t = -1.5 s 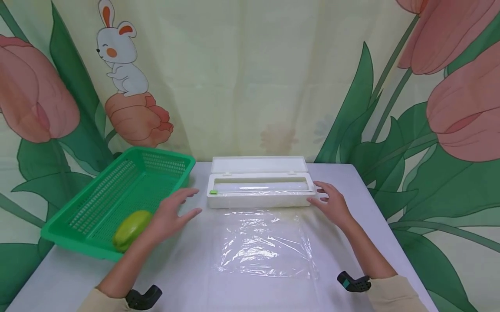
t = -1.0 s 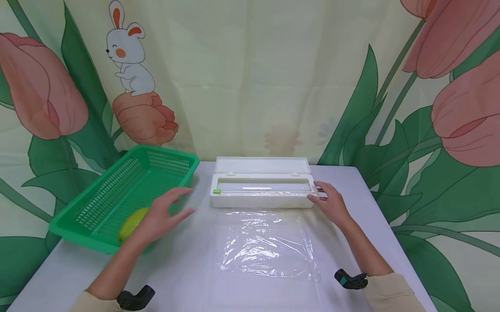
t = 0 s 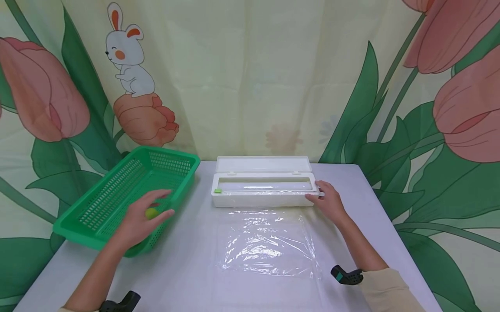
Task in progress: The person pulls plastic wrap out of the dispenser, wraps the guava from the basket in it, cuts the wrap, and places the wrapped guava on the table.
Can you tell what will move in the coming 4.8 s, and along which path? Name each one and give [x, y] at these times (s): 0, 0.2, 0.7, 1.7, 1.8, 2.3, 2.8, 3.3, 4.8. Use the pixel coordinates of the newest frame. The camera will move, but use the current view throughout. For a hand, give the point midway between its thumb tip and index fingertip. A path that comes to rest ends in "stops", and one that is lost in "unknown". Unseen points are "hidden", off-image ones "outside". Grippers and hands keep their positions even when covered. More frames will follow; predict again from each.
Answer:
green guava: [149, 216] [149, 216] [149, 216] [141, 224] [141, 224] [139, 212] [135, 196] [172, 200] [259, 211]
left hand: [172, 203] [169, 204] [153, 207] [148, 221] [148, 220] [141, 209] [134, 194] [172, 197] [266, 213]

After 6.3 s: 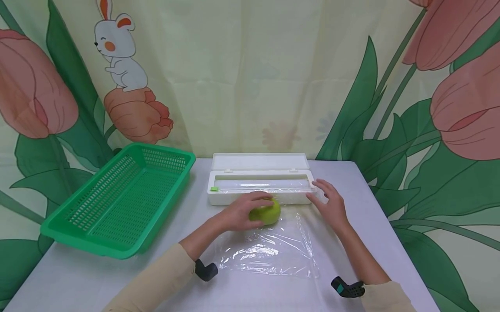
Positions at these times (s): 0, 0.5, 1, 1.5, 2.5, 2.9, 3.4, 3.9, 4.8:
clear plastic wrap sheet: [267, 243] [267, 243] [267, 243] [267, 243] [267, 243] [267, 243] [264, 241] [264, 236] [262, 224]
left hand: [271, 216] [262, 216] [251, 221] [240, 227] [226, 245] [224, 259] [220, 267] [220, 264] [217, 235]
right hand: [313, 188] [314, 197] [312, 209] [310, 218] [310, 243] [308, 259] [309, 273] [311, 265] [311, 235]

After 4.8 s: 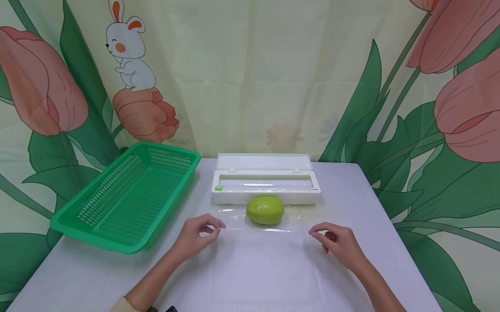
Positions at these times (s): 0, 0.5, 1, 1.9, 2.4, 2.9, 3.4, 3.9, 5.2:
clear plastic wrap sheet: [266, 223] [267, 217] [268, 214] [269, 207] stops
left hand: [221, 232] [228, 221] [230, 215] [233, 198] [233, 198] [234, 201] [242, 201] [262, 211] [261, 211]
right hand: [314, 235] [317, 225] [317, 217] [313, 198] [310, 199] [309, 201] [310, 197] [288, 207] [278, 213]

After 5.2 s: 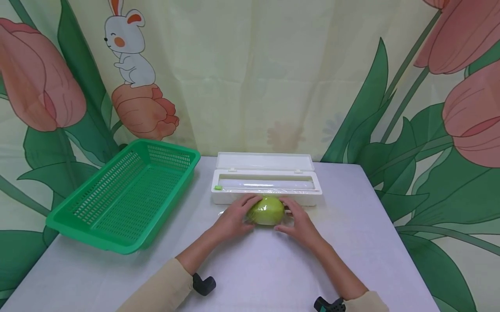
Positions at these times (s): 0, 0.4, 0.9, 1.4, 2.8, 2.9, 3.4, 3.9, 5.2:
green guava: [266, 210] [265, 210] [266, 211] [265, 208] [267, 197] [267, 195] [266, 190] [268, 186] [267, 178]
clear plastic wrap sheet: [266, 210] [266, 210] [266, 211] [265, 208] [267, 197] [267, 195] [266, 191] [268, 186] [267, 180]
left hand: [261, 213] [261, 211] [260, 208] [259, 204] [263, 195] [262, 194] [263, 188] [265, 192] [260, 178]
right hand: [278, 214] [279, 213] [281, 208] [279, 209] [281, 195] [279, 197] [274, 193] [275, 185] [279, 180]

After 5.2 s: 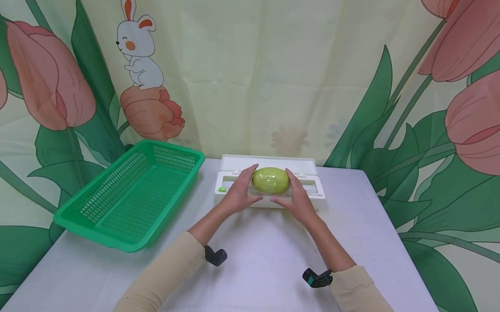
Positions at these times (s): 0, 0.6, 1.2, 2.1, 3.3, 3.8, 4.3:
green guava: [270, 181] [271, 178] [271, 175] [273, 168] [275, 159] [277, 156] [278, 153]
clear plastic wrap sheet: [270, 183] [271, 180] [271, 177] [273, 171] [274, 161] [276, 158] [277, 156]
left hand: [263, 181] [262, 179] [262, 176] [263, 169] [264, 160] [265, 157] [265, 155]
right hand: [282, 183] [284, 181] [285, 178] [287, 170] [290, 161] [292, 158] [294, 156]

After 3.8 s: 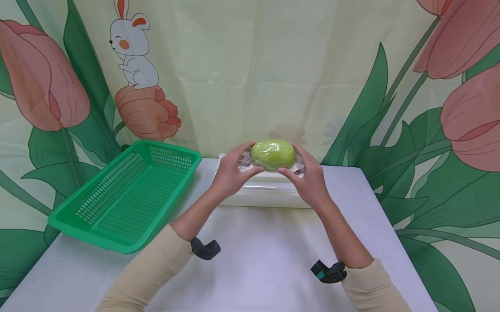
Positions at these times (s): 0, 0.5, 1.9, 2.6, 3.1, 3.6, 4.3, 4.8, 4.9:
green guava: [273, 154] [275, 152] [277, 149] [278, 156] [278, 166] [278, 179] [278, 182] [273, 185] [275, 180]
clear plastic wrap sheet: [273, 157] [274, 155] [276, 152] [277, 159] [277, 168] [275, 179] [275, 182] [271, 184] [273, 179]
left hand: [261, 156] [262, 154] [263, 152] [263, 159] [266, 168] [266, 178] [259, 180] [251, 177] [250, 168]
right hand: [288, 157] [291, 155] [296, 153] [298, 156] [297, 161] [291, 169] [282, 184] [279, 186] [281, 181]

